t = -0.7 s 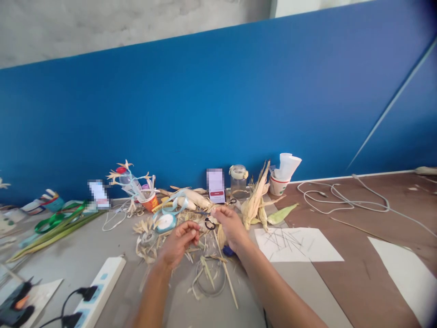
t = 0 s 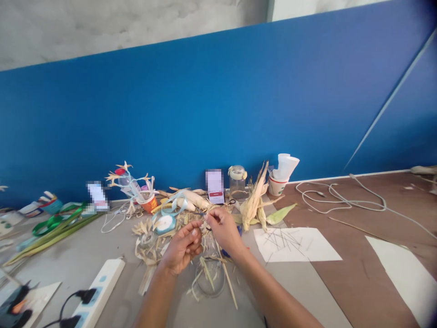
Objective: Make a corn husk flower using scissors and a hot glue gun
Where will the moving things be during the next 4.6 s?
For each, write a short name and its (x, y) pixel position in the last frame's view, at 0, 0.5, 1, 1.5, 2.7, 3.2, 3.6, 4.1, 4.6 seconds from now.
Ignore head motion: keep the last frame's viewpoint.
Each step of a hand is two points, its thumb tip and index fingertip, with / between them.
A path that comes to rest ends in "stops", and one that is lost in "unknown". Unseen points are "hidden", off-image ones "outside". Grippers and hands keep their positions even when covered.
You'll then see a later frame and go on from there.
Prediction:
small corn husk flower piece: (205, 219) (203, 225) (200, 224) (198, 226) (194, 218) stops
left hand: (198, 230)/(202, 225) (201, 230)/(203, 232) (201, 227)/(203, 228) (196, 230)/(196, 234) (194, 222)/(196, 224) stops
right hand: (208, 216)/(208, 222) (206, 219)/(206, 225) (203, 221)/(202, 225) (216, 208)/(214, 214) (216, 263)/(217, 264) (212, 252)/(211, 251) (213, 274)/(214, 276) (210, 261)/(208, 264) (208, 219)/(206, 217)

